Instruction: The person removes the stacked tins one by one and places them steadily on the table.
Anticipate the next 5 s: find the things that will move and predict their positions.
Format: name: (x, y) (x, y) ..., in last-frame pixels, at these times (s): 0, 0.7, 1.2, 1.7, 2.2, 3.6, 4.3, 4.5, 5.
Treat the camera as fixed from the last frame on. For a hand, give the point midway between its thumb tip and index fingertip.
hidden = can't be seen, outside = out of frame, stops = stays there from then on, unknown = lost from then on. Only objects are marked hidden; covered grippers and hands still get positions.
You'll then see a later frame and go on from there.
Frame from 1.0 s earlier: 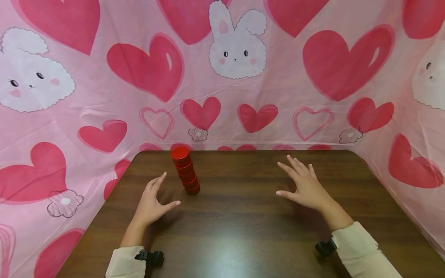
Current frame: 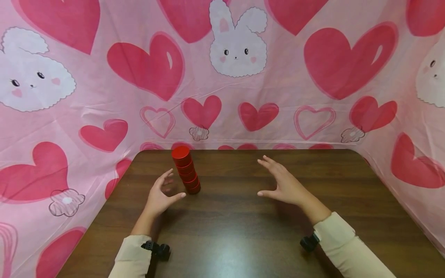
round red tin: (181, 154) (181, 154) (181, 154) (181, 155) (185, 154) (191, 155) stops
round red tin: (184, 164) (184, 164) (184, 164) (184, 165) (188, 164) (193, 164) stops
left hand: (176, 183) (182, 182) (183, 182) (186, 182) (189, 181) (194, 182) stops
right hand: (259, 178) (242, 179) (233, 174) (226, 168) (221, 165) (205, 155) (191, 151) stops

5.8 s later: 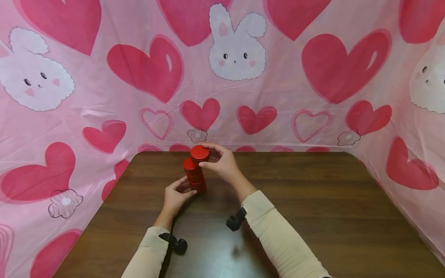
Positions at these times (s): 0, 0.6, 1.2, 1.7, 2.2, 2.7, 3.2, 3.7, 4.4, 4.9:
round red tin: (200, 154) (215, 154) (228, 159) (236, 164) (241, 167) (244, 170) (239, 171) (235, 174) stops
right hand: (199, 154) (215, 154) (229, 160) (238, 165) (243, 169) (244, 172) (240, 174) (235, 176) (235, 180) (236, 174)

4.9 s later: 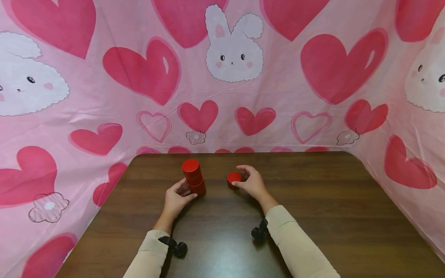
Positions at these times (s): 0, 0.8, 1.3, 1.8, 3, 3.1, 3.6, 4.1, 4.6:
round red tin: (191, 168) (191, 168) (191, 168) (191, 168) (191, 170) (190, 170) (190, 170) (192, 169) (201, 167)
right hand: (235, 176) (223, 169) (214, 166) (207, 168) (190, 170) (190, 170) (190, 170) (190, 169) (200, 168)

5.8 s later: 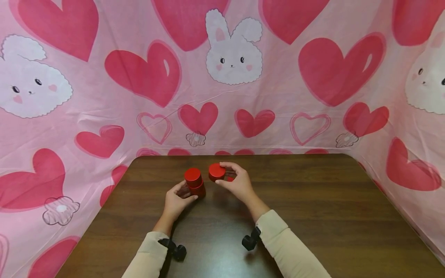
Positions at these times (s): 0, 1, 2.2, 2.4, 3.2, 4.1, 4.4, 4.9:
round red tin: (217, 171) (231, 173) (254, 177) (257, 178) (256, 182) stops
right hand: (217, 173) (233, 175) (257, 179) (259, 180) (258, 183) (254, 175) (249, 174) (240, 174)

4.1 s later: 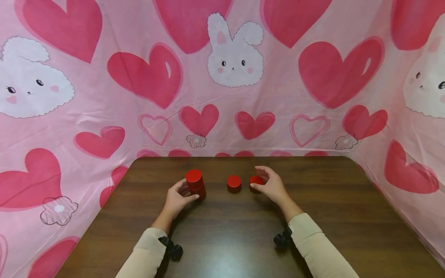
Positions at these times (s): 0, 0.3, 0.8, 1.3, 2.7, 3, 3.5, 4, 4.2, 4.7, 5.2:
right hand: (254, 177) (249, 176) (240, 176) (229, 174) (206, 176) (202, 176) (197, 178) (195, 178) (194, 180) (193, 181) (196, 180)

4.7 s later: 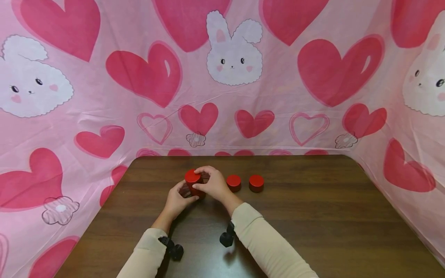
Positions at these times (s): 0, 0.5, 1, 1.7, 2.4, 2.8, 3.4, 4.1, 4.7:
round red tin: (193, 178) (196, 177) (203, 176) (214, 175) (224, 176) (230, 176) (236, 175) (245, 174) (254, 175)
right hand: (192, 180) (196, 179) (203, 179) (214, 178) (225, 178) (231, 179) (238, 178) (247, 177) (256, 178)

